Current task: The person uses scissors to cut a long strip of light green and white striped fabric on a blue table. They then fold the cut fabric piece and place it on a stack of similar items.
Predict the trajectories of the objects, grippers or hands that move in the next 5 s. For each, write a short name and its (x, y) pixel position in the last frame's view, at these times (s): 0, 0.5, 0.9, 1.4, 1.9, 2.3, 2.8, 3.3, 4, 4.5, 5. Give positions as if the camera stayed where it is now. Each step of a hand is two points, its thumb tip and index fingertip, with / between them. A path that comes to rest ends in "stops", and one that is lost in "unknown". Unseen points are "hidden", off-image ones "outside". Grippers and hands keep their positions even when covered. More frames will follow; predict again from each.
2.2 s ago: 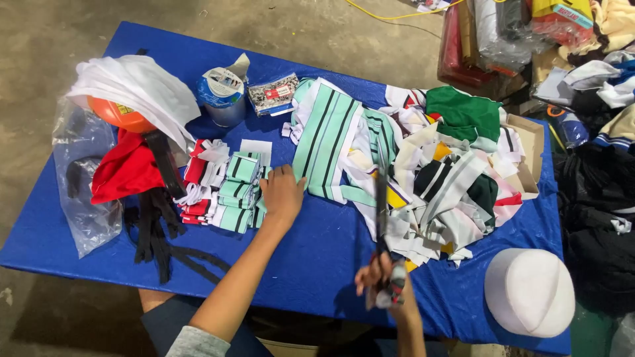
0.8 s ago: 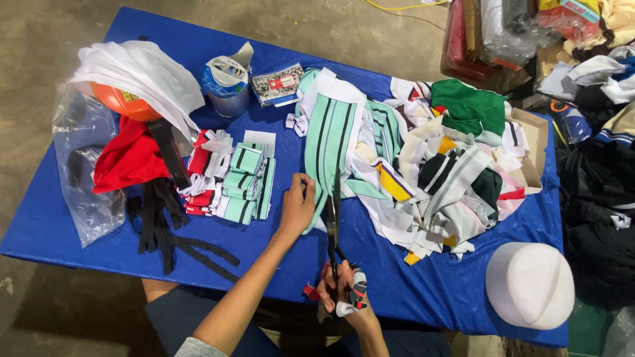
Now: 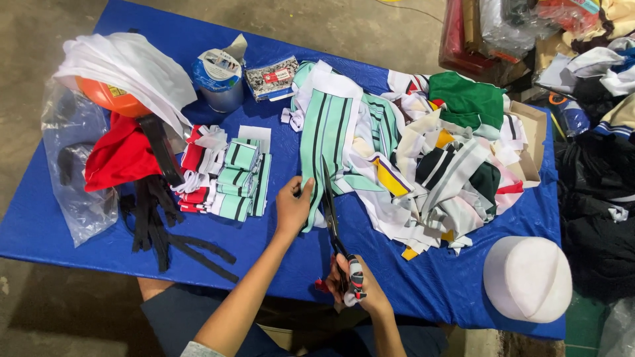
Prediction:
large black scissors with cloth-wrapped handles: (335, 236) (328, 232) (327, 232) (326, 234) (325, 233) (323, 232) (323, 233) (323, 231) (321, 228) stops
right hand: (338, 254)/(338, 280) (330, 249)/(325, 274) (328, 249)/(330, 277) (327, 249)/(328, 278) (325, 249)/(326, 280) (323, 251)/(322, 280) (319, 249)/(321, 279) (324, 248)/(322, 276) (323, 244)/(319, 273) (322, 244)/(318, 273) (319, 241)/(317, 271)

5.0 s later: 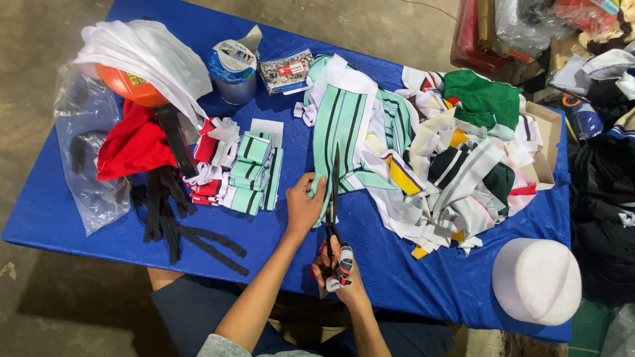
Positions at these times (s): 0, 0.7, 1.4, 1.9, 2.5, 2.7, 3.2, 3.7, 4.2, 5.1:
large black scissors with cloth-wrapped handles: (332, 221) (341, 221) (345, 221) (344, 220) (341, 222) stops
left hand: (323, 179)/(325, 182) (328, 172)/(319, 184) (331, 170)/(322, 169) (331, 178)/(325, 169) (331, 179)/(330, 172) stops
right hand: (332, 236)/(328, 266) (350, 240)/(341, 267) (354, 239)/(345, 266) (348, 237)/(343, 266) (342, 240)/(338, 269) (344, 242)/(339, 271) (342, 242)/(337, 270) stops

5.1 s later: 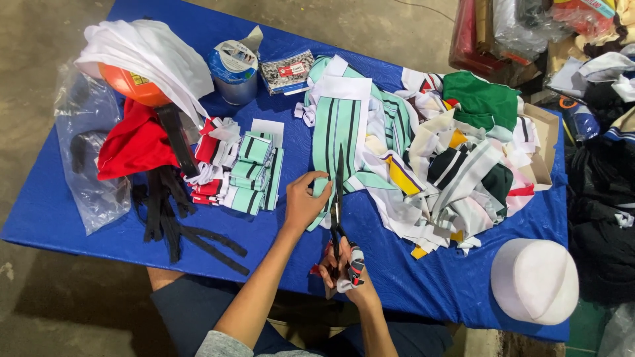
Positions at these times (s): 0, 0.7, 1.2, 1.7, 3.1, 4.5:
large black scissors with cloth-wrapped handles: (337, 220) (336, 218) (336, 216) (336, 214) (337, 205) (381, 251)
right hand: (342, 238)/(335, 266) (341, 235)/(334, 263) (340, 234)/(333, 263) (336, 231)/(333, 261) (336, 220)/(337, 248) (391, 277)/(398, 301)

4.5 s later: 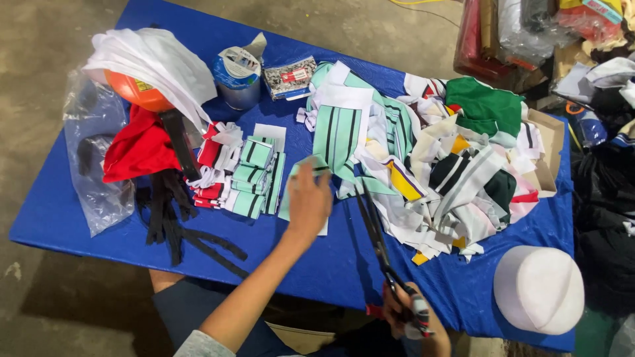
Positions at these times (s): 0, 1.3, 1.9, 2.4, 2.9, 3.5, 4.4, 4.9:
large black scissors with cloth-wrapped handles: (383, 258) (418, 215) (355, 260) (345, 232) (348, 221) (361, 220) stops
mint green striped fabric with white edge: (334, 149) (336, 160) (341, 161) (341, 161) (339, 163) stops
left hand: (324, 185)/(324, 172) (331, 170)/(309, 163) (330, 162)/(326, 160) (329, 163)/(319, 154) (334, 174)/(324, 172) (332, 176)/(334, 173) (339, 180)/(332, 167) (342, 185)/(339, 181)
right hand: (393, 284)/(399, 309) (396, 236)/(390, 245) (365, 284)/(365, 309) (349, 255)/(343, 274) (344, 240)/(341, 269) (353, 247)/(367, 260) (365, 242)/(359, 249) (365, 244)/(361, 256)

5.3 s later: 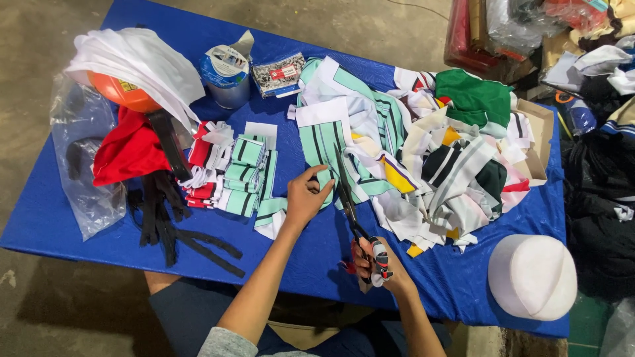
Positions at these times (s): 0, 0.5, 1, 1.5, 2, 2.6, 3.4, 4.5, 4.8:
large black scissors with cloth-wrapped handles: (353, 220) (351, 218) (350, 217) (350, 218) (349, 219) (348, 218) (348, 213) (365, 237) (396, 243)
left hand: (330, 181)/(326, 168) (330, 184)/(324, 172) (329, 184)/(324, 169) (329, 184)/(324, 170) (328, 185)/(324, 171) (328, 186)/(324, 170) (329, 186)/(324, 170) (313, 176)/(315, 166) (311, 180)/(315, 165)
right hand: (362, 235)/(363, 247) (362, 234)/(358, 245) (355, 234)/(352, 242) (349, 237)/(354, 251) (348, 231)/(350, 252) (348, 233)/(350, 253) (359, 240)/(350, 249) (379, 261)/(383, 280) (406, 273)/(407, 286)

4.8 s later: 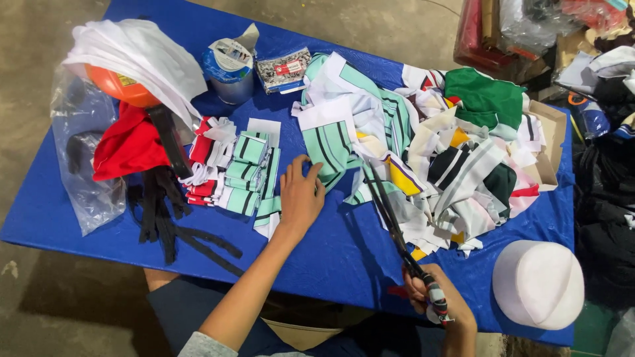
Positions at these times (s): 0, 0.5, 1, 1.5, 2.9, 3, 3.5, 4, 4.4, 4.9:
large black scissors with cloth-wrapped handles: (402, 248) (429, 250) (363, 155) (454, 151) (398, 171) (400, 181) (381, 238) (367, 231) (374, 238) (358, 217)
mint green striped fabric with white edge: (330, 159) (328, 160) (330, 150) (337, 144) (334, 162) (333, 166) (332, 164) stops
left hand: (316, 180)/(320, 164) (310, 161)/(310, 144) (342, 148)/(327, 113) (340, 136)/(325, 114) (339, 193)/(329, 173) (332, 196)/(325, 183) (325, 187)/(328, 179) (326, 185)/(330, 181) (327, 185)/(330, 178) (320, 182)/(325, 175)
right hand: (411, 279)/(412, 291) (430, 281)/(446, 296) (352, 189)/(361, 193) (419, 178)/(427, 196) (371, 200)/(378, 205) (376, 217)/(390, 222) (404, 273)/(405, 291) (380, 254)/(384, 272) (395, 264)/(394, 281) (374, 239)/(374, 260)

